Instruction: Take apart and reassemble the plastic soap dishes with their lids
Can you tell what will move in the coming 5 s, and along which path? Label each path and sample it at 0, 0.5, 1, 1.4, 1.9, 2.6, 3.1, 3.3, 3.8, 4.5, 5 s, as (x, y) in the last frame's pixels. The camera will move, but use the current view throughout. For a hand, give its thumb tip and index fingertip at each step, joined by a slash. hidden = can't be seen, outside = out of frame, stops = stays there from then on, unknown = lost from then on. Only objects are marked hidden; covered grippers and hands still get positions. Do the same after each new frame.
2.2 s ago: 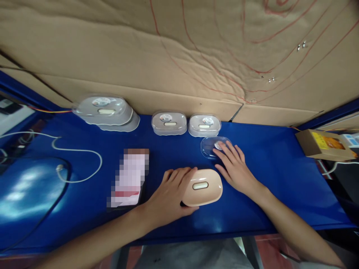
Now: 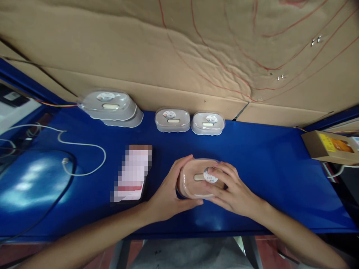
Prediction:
peach slotted soap dish body: (201, 180) (202, 183) (204, 179) (244, 134) (239, 130) (243, 130) stops
clear lid of peach soap dish: (203, 178) (203, 173) (205, 171) (247, 130) (241, 127) (244, 128) stops
gray slotted soap dish body: (173, 122) (173, 122) (173, 122) (173, 122) (173, 122) (175, 132) (203, 167) (201, 170) (204, 182) (203, 181) (207, 170)
clear lid of gray soap dish: (173, 118) (173, 118) (173, 118) (173, 118) (173, 118) (175, 129) (203, 164) (201, 167) (217, 150) (212, 146) (212, 146)
left hand: (203, 202)/(192, 157) (196, 192)/(192, 157) (201, 190)/(193, 157) (198, 187)/(199, 168) (199, 197)/(204, 182) (188, 185)/(195, 179) (192, 180)/(185, 155) (197, 185)/(186, 151) (201, 197)/(191, 161) (201, 201)/(197, 170) (202, 224)/(210, 196)
right hand: (210, 195)/(201, 186) (222, 187)/(217, 173) (215, 189)/(207, 172) (246, 143)/(253, 131) (242, 140)/(244, 128) (180, 144)/(173, 131) (203, 183)/(205, 163) (202, 187)/(204, 164) (220, 163)/(220, 147) (212, 187)/(205, 162) (209, 191)/(205, 172)

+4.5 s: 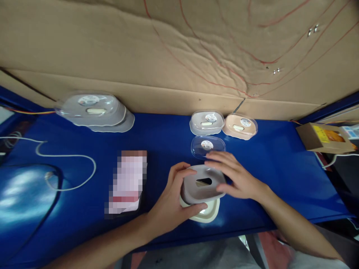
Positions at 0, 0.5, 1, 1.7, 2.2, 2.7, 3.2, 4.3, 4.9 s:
gray slotted soap dish body: (204, 184) (207, 172) (203, 172) (204, 172) (205, 169) (202, 185) (206, 193) (201, 185) (203, 189)
cream base tray of gray soap dish: (201, 206) (200, 205) (200, 214) (199, 212) (197, 200) (197, 198) hidden hidden hidden
left hand: (203, 205)/(196, 173) (206, 229)/(212, 201) (207, 238)/(210, 228) (193, 189)/(197, 174) (192, 186)/(192, 170) (195, 200)/(192, 185) (193, 218)/(206, 185) (193, 201)/(199, 175) (196, 210)/(198, 173)
right hand: (213, 189)/(204, 164) (211, 193)/(204, 174) (203, 193)/(198, 172) (202, 244)/(204, 227) (204, 211)/(206, 211) (203, 220)/(196, 201) (201, 212)/(190, 206) (205, 205)/(196, 196) (219, 159)/(214, 144)

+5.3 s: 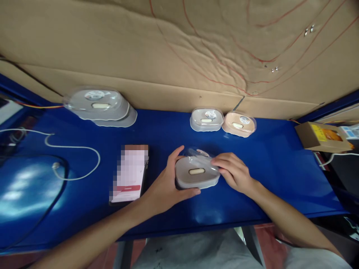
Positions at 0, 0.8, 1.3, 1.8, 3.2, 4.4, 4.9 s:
gray slotted soap dish body: (197, 173) (195, 170) (196, 173) (199, 174) (171, 120) stops
clear lid of gray soap dish: (201, 161) (195, 163) (196, 165) (199, 166) (171, 117) stops
light gray slotted soap dish body: (207, 121) (207, 121) (207, 121) (207, 121) (207, 121) (204, 171) (205, 176)
clear lid of light gray soap dish: (208, 117) (208, 117) (208, 117) (208, 117) (208, 117) (214, 148) (212, 142)
left hand: (200, 191)/(182, 147) (197, 186)/(180, 146) (198, 184)/(184, 149) (198, 186)/(190, 155) (189, 131)/(193, 112) (196, 187)/(195, 157) (195, 191)/(198, 163)
right hand: (219, 171)/(211, 163) (217, 176)/(210, 174) (207, 194)/(204, 171) (214, 180)/(207, 165) (206, 177)/(197, 168) (219, 159)/(218, 146) (215, 154)/(215, 143)

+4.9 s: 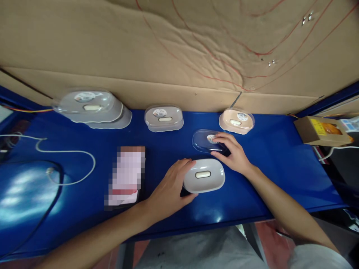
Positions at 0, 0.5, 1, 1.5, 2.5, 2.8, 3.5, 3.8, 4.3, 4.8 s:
light gray slotted soap dish body: (204, 176) (204, 176) (201, 172) (207, 164) (207, 151) (208, 151) (208, 151) (208, 151) (208, 153) (194, 176)
clear lid of light gray soap dish: (209, 140) (207, 132) (206, 128) stops
cream base tray of light gray soap dish: hidden hidden hidden (202, 180) (206, 187) (205, 187) (201, 189) (198, 182) (196, 182) hidden
left hand: (193, 191)/(196, 162) (197, 195)/(192, 162) (197, 190)/(184, 156) (198, 193)/(184, 156) (197, 205)/(203, 183) (175, 182)/(175, 199) (175, 162)/(199, 172) (176, 164)/(202, 174) (177, 165)/(198, 170) (177, 163)/(192, 166)
right hand: (213, 153)/(213, 142) (220, 146)/(214, 131) (208, 192)/(198, 170) (219, 173)/(206, 165) (213, 165)/(205, 154) (207, 199)/(211, 185) (200, 212)/(191, 201) (209, 194)/(200, 171) (210, 167)/(210, 159) (199, 196)/(194, 187)

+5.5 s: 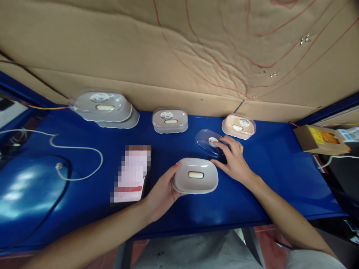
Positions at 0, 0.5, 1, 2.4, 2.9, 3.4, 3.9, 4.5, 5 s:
peach slotted soap dish body: (238, 128) (238, 128) (238, 128) (230, 149) (200, 183) (201, 195) (201, 183) (219, 170) (208, 174)
clear lid of peach soap dish: (240, 125) (240, 125) (240, 125) (231, 146) (201, 178) (212, 152) (219, 142) stops
cream base tray of peach soap dish: hidden hidden hidden hidden hidden hidden hidden (212, 202) (217, 228)
light gray slotted soap dish body: (196, 176) (193, 172) (192, 172) (204, 125) stops
clear lid of light gray soap dish: (210, 142) (194, 166) (193, 167) (205, 121) stops
left hand: (183, 164)/(192, 164) (177, 157)/(193, 161) (180, 158)/(194, 159) (183, 162)/(193, 168) (179, 156)/(198, 166) (187, 171)/(196, 177) (186, 166)/(194, 162) (204, 217)/(206, 177) (206, 250)/(215, 210)
right hand: (212, 159)/(213, 142) (211, 185)/(204, 169) (211, 182)/(201, 168) (228, 160)/(227, 144) (211, 211)/(199, 171) (212, 166)/(209, 149) (206, 210)/(197, 172) (233, 185)/(215, 161) (209, 194)/(202, 169)

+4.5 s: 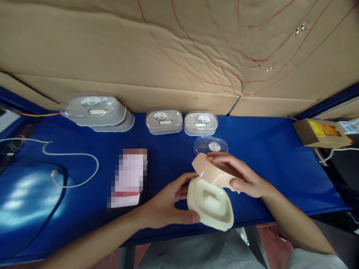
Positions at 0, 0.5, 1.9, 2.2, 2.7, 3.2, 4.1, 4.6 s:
peach slotted soap dish body: (216, 171) (206, 174) (214, 165) (215, 171) (207, 174) (202, 175) (193, 173) (189, 171)
clear lid of peach soap dish: (211, 147) (211, 147) (211, 147) (211, 147) (211, 147) (211, 147) (214, 142) (195, 162)
cream base tray of peach soap dish: (210, 204) (217, 229) (212, 201) (207, 193) (201, 185) hidden hidden hidden
left hand: (202, 220)/(204, 177) (206, 252)/(215, 211) (200, 222)/(205, 192) (197, 204)/(198, 184) (197, 195)/(189, 167) (192, 182)/(186, 158) (183, 172)/(190, 163) (179, 166)/(185, 162)
right hand: (231, 186)/(212, 161) (208, 195)/(200, 170) (211, 181)/(205, 175) (216, 185)/(210, 179) (211, 191)/(203, 184) (205, 194)/(196, 185) (220, 153)/(217, 138) (207, 179)/(202, 161)

